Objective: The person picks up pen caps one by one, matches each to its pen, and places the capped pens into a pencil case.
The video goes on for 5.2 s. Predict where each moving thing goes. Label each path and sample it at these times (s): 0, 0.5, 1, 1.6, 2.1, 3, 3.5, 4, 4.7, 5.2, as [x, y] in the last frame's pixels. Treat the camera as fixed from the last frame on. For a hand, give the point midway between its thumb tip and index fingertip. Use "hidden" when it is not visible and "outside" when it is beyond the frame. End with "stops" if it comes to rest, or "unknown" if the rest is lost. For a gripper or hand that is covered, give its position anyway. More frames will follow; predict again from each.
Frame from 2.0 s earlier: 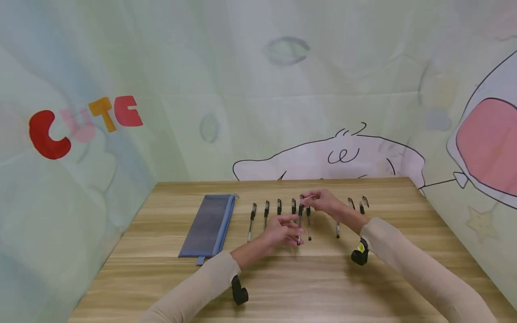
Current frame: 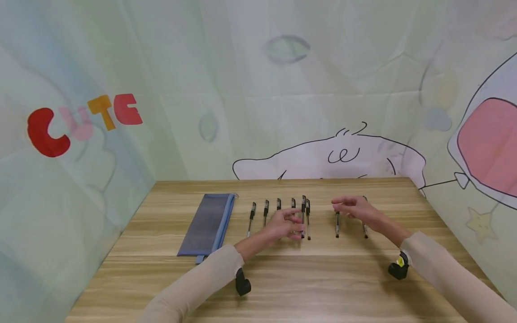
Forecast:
black gel pen: [303, 218] [321, 213] [327, 215] [323, 218] [323, 214] stops
black gel pen: [337, 222] [337, 222] [337, 222] [337, 222] [337, 222] [337, 217] [314, 218] [291, 219] [286, 223] [288, 224]
clear pen cap with black clip: [304, 200] [318, 198] [322, 203] stops
left hand: [294, 217] [310, 214] [316, 218] [314, 217] [326, 212] [327, 212] [306, 215] [284, 215] [279, 221] [280, 221]
right hand: [322, 203] [330, 204] [337, 206] [339, 207] [345, 206] [351, 205] [350, 200] [352, 194] [340, 196] [334, 198]

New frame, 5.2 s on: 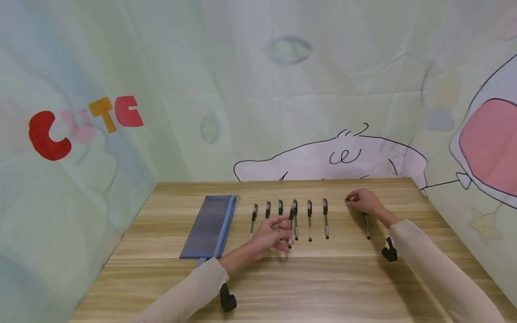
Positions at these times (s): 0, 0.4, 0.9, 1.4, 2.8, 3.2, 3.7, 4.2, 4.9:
black gel pen: [291, 226] [296, 227] [304, 225] [306, 228] [306, 226] [303, 225] [305, 218] [301, 218] [311, 217]
clear pen cap with black clip: [349, 200] [335, 193] [317, 193] [312, 195] [309, 201] [307, 201] [308, 196] [302, 198] [312, 199]
left hand: [282, 223] [287, 222] [296, 221] [297, 223] [298, 220] [295, 220] [296, 215] [292, 218] [303, 218]
right hand: [335, 199] [320, 190] [304, 189] [299, 191] [297, 200] [295, 199] [298, 194] [319, 196] [353, 201]

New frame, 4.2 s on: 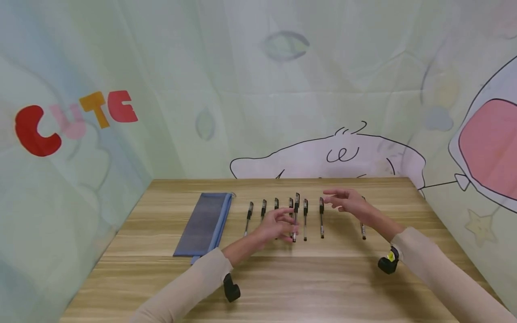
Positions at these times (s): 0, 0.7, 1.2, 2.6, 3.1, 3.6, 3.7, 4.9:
black gel pen: [296, 218] [308, 219] [325, 219] [343, 219] stops
black gel pen: [363, 230] [363, 230] [363, 230] [363, 230] [363, 230] [372, 213] [373, 215] [309, 216]
clear pen cap with black clip: [297, 197] [308, 198] [325, 197] [339, 202] stops
left hand: [287, 217] [298, 217] [315, 216] [336, 217] [351, 219] [352, 230] [351, 229] [299, 210]
right hand: [315, 195] [349, 201] [355, 205] [364, 212] [370, 212] [373, 215] [373, 214] [368, 213]

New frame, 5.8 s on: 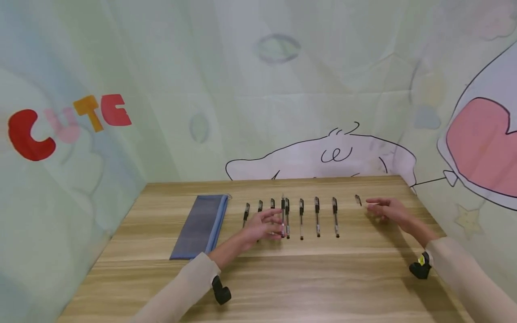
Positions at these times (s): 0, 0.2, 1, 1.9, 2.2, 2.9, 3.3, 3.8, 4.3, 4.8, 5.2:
black gel pen: [283, 217] [284, 219] [285, 220] [288, 221] [289, 221] [293, 223] [294, 224] [298, 227] stops
clear pen cap with black clip: [358, 199] [358, 199] [357, 196] [344, 189] [331, 188] [310, 191] [308, 194] [303, 196] [302, 200] [301, 205] [299, 206]
left hand: [273, 218] [274, 219] [275, 221] [279, 221] [280, 221] [283, 222] [284, 222] [287, 225] [288, 226] [288, 229] [288, 230]
right hand: [355, 202] [354, 198] [346, 197] [334, 192] [323, 191] [300, 190] [298, 192] [294, 193] [291, 197] [290, 202] [287, 204]

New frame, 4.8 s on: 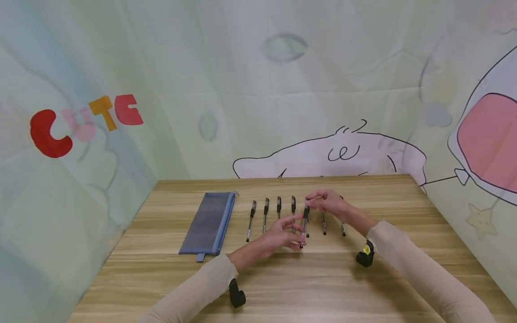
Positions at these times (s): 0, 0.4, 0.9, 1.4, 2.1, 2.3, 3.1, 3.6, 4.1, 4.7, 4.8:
black gel pen: [304, 227] [303, 228] [303, 224] [301, 218] [305, 215] [307, 214] [349, 206] [365, 208] [371, 214] [364, 214] [364, 214]
clear pen cap with black clip: [307, 203] [305, 204] [302, 203] [299, 199] [302, 198] [305, 198] [342, 191] [356, 195] [360, 201] stops
left hand: [294, 226] [293, 228] [293, 227] [291, 222] [293, 219] [294, 216] [332, 207] [349, 211] [356, 217] [350, 211] [341, 206]
right hand: [296, 200] [293, 202] [291, 201] [299, 196] [337, 202] [348, 203] [368, 203] [373, 204] [373, 206] stops

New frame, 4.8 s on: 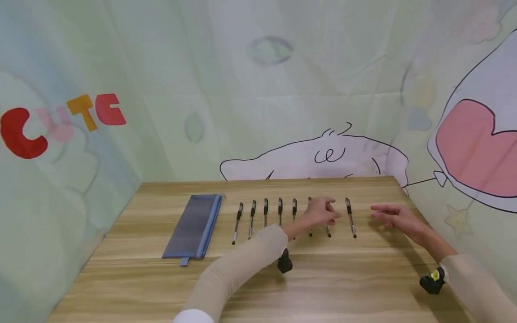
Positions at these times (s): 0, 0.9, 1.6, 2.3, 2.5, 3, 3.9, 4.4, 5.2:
blue mesh pencil case: [193, 227] [193, 227] [196, 226] [199, 225] [200, 223] [202, 220] stops
black gel pen: [238, 223] [238, 223] [238, 223] [238, 223] [238, 223] [238, 223] [237, 223] [239, 223] [220, 214]
left hand: [326, 207] [203, 209] [198, 212] stops
right hand: [360, 210] [348, 207] [319, 204] [299, 208] [294, 207] [268, 206] [232, 209] [228, 213] [215, 203]

